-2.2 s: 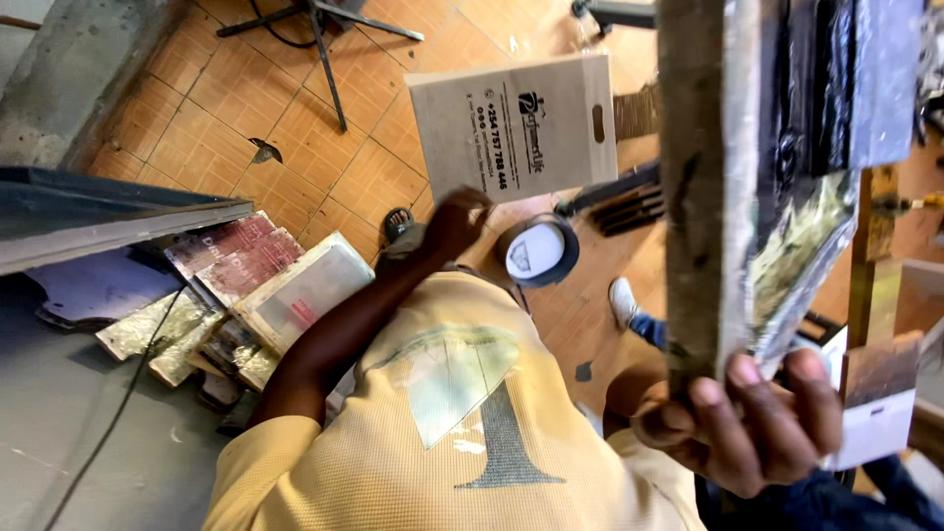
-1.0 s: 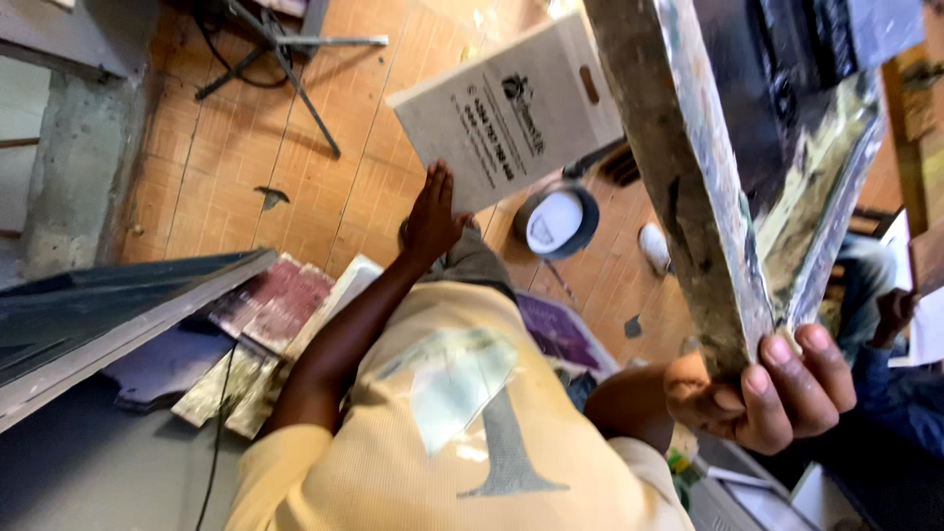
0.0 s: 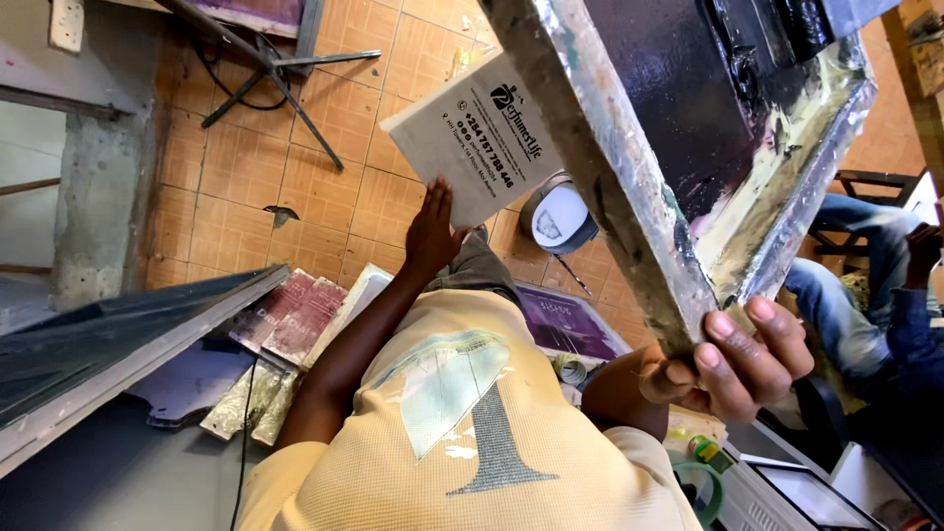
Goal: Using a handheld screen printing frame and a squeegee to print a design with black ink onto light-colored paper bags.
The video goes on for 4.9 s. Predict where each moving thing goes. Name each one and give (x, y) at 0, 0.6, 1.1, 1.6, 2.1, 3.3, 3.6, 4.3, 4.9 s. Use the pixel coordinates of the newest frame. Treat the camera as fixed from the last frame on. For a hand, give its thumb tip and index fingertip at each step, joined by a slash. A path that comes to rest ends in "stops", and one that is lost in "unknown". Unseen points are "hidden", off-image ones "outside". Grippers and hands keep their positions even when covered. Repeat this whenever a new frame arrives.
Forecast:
light-colored paper bag: (484, 136) (475, 141) (475, 136) (465, 133) (461, 129) (456, 129) (455, 128) (451, 125) (436, 86)
left hand: (471, 229)/(448, 186) (471, 228)/(447, 185) (468, 227)/(447, 183) (469, 218)/(441, 174) (468, 214)/(439, 170) (468, 216)/(439, 172) (465, 215)/(438, 170) (462, 209)/(434, 165) (435, 175)/(406, 127)
right hand: (682, 373)/(706, 353) (675, 378)/(703, 354) (675, 374)/(697, 350) (687, 390)/(708, 362) (690, 391)/(716, 364) (687, 380)/(711, 352) (684, 384)/(708, 354) (703, 392)/(723, 365) (728, 407)/(748, 377)

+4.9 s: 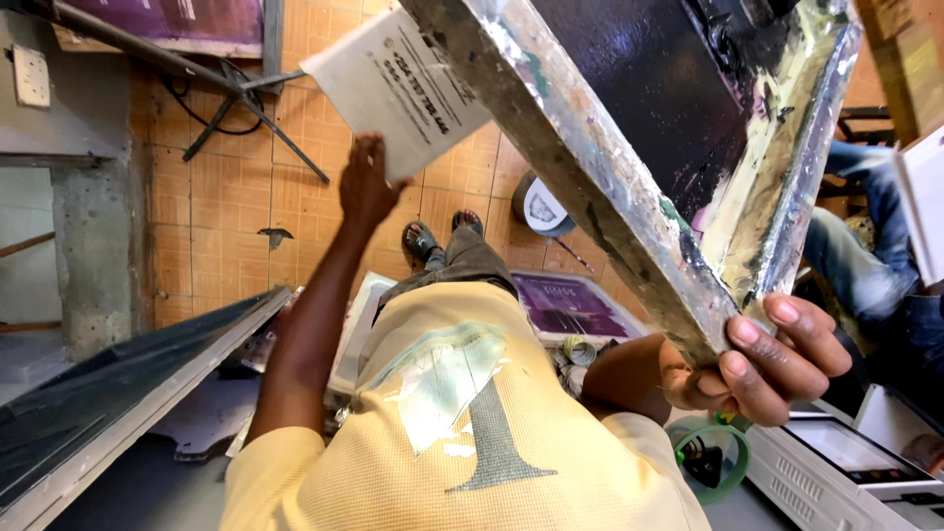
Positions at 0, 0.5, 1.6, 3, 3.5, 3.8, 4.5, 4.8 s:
ink-stained screen printing frame: (649, 96) (662, 131) (690, 151) (507, 95) (500, 82) (496, 84) (491, 85) (486, 70)
ink-covered squeegee: outside outside outside outside (568, 29) (466, 87) (405, 181) (364, 149)
light-colored paper bag: (922, 204) (856, 258) stops
left hand: (415, 179)/(378, 135) (395, 149)/(374, 131) (471, 231)/(467, 219) (429, 216)/(441, 234) (427, 214)/(441, 223) (429, 214)/(440, 230) (421, 212)/(433, 228) (422, 207)/(432, 225)
right hand: (718, 390)/(734, 357) (735, 404)/(749, 377) (742, 394)/(760, 375) (478, 231)/(480, 227) (601, 15)/outside (531, 43)/(527, 36) (497, 186)/(470, 178) (477, 108)/(474, 106)

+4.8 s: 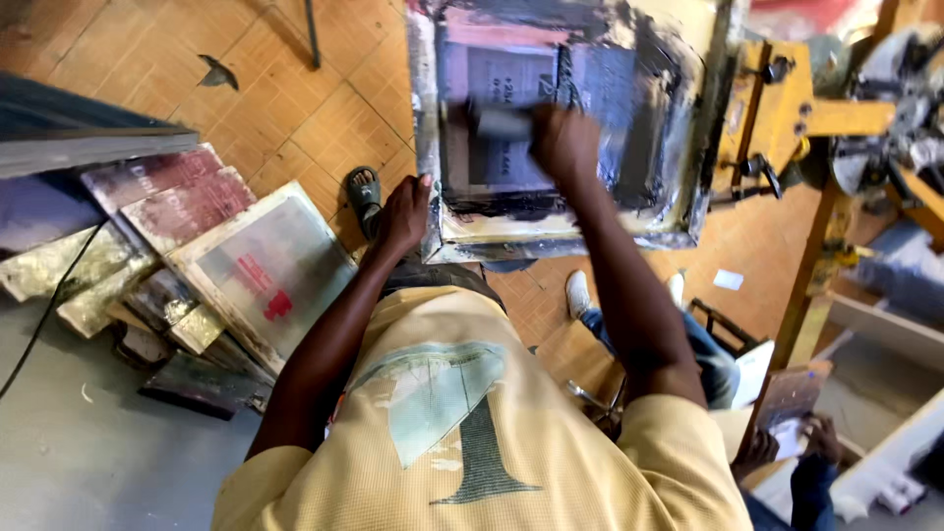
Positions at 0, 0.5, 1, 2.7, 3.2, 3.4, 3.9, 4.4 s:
ink-stained screen printing frame: (568, 111) (559, 117) (568, 117) (709, 194) (849, 277) (829, 264) (805, 311) (744, 305)
ink-covered squeegee: (516, 124) (510, 165) (546, 100) outside outside outside hidden hidden
light-colored paper bag: (616, 377) (616, 377) (616, 377) (616, 377) (559, 127) (550, 112) (566, 25) (663, 11)
left hand: (428, 177)/(422, 197) (422, 181)/(416, 197) (425, 205)/(429, 243) (510, 325)/(514, 326) (454, 185)/(447, 149) (438, 174)/(432, 131) (419, 48)/(419, 5) (404, 153)/(396, 134)
right hand: (538, 134)/(534, 130) (515, 176)/(500, 154) (581, 97)/(538, 80) (521, 437)/(535, 414) (700, 519)/(728, 522) (674, 514)/(718, 512) outside (626, 507)/(641, 514)

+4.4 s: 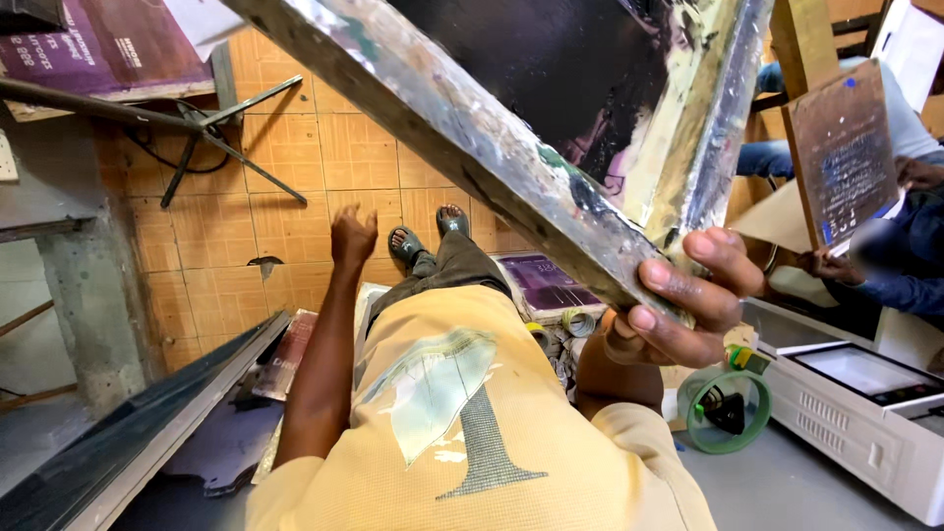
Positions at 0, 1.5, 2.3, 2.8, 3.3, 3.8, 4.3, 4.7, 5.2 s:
ink-stained screen printing frame: (553, 89) (520, 63) (512, 56) (515, 65) (515, 68) (516, 72) (504, 67) stops
light-colored paper bag: (204, 22) (365, 158) (363, 165) (366, 166) (363, 167) (355, 166) (351, 163) stops
left hand: (372, 209)/(357, 202) (405, 211)/(356, 179) (414, 216)/(364, 186) stops
right hand: (615, 329)/(639, 323) (570, 301)/(579, 305) (563, 304)/(573, 303) (569, 306)/(584, 306) (573, 306)/(587, 307) (570, 308)/(583, 308) (561, 301)/(574, 301) (556, 300)/(570, 301) (555, 303)/(566, 304)

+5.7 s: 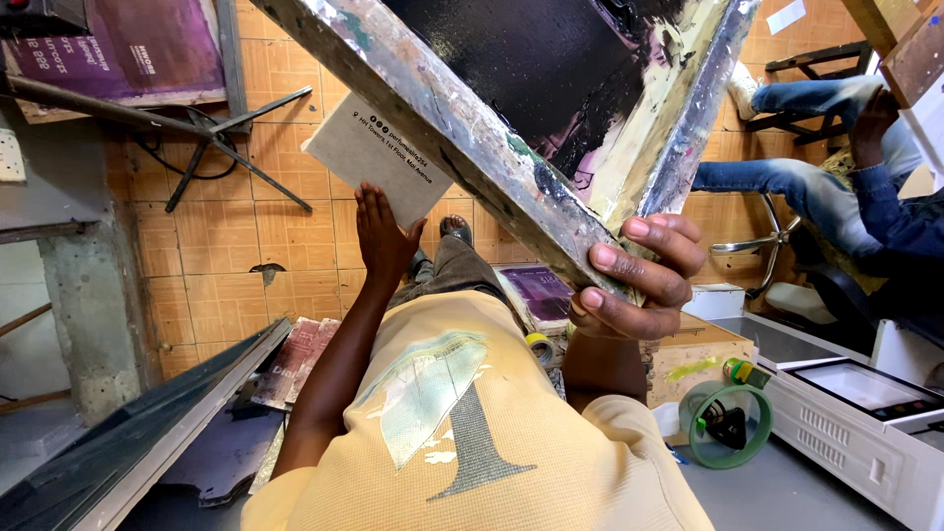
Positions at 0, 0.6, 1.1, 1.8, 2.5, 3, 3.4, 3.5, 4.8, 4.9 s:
right hand: (573, 300)/(585, 303) (573, 299)/(582, 304) (566, 298)/(575, 303) (564, 291)/(568, 304) (558, 292)/(562, 302) (562, 293)/(562, 302) (559, 292)/(562, 301) (555, 290)/(559, 300) (560, 288)/(557, 302) (563, 288)/(562, 302)

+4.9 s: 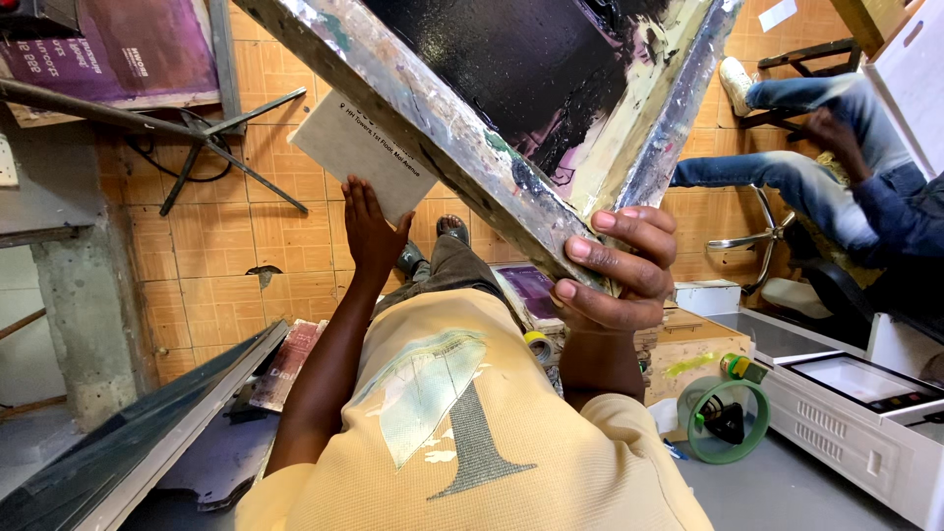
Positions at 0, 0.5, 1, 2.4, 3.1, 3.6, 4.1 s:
ink-stained screen printing frame: (509, 74) (525, 74) (533, 75) (565, 100) (445, 90) (458, 75) (441, 68)
light-colored paper bag: (364, 150) (344, 134) (198, 15) hidden hidden hidden hidden
light-colored paper bag: (912, 81) (893, 89) (831, 170) (431, 198) hidden hidden hidden
left hand: (414, 212)/(367, 182) (386, 200)/(342, 162) (344, 158)/(321, 144) (402, 187)/(357, 171) (372, 240)/(398, 242) (424, 238)/(436, 255) (420, 233)/(432, 242)
right hand: (558, 282)/(557, 296) (587, 294)/(586, 305) (599, 306)/(598, 314) (591, 315)/(603, 308) (445, 290)/(441, 289) (512, 49)/(491, 29) (530, 7)/outside

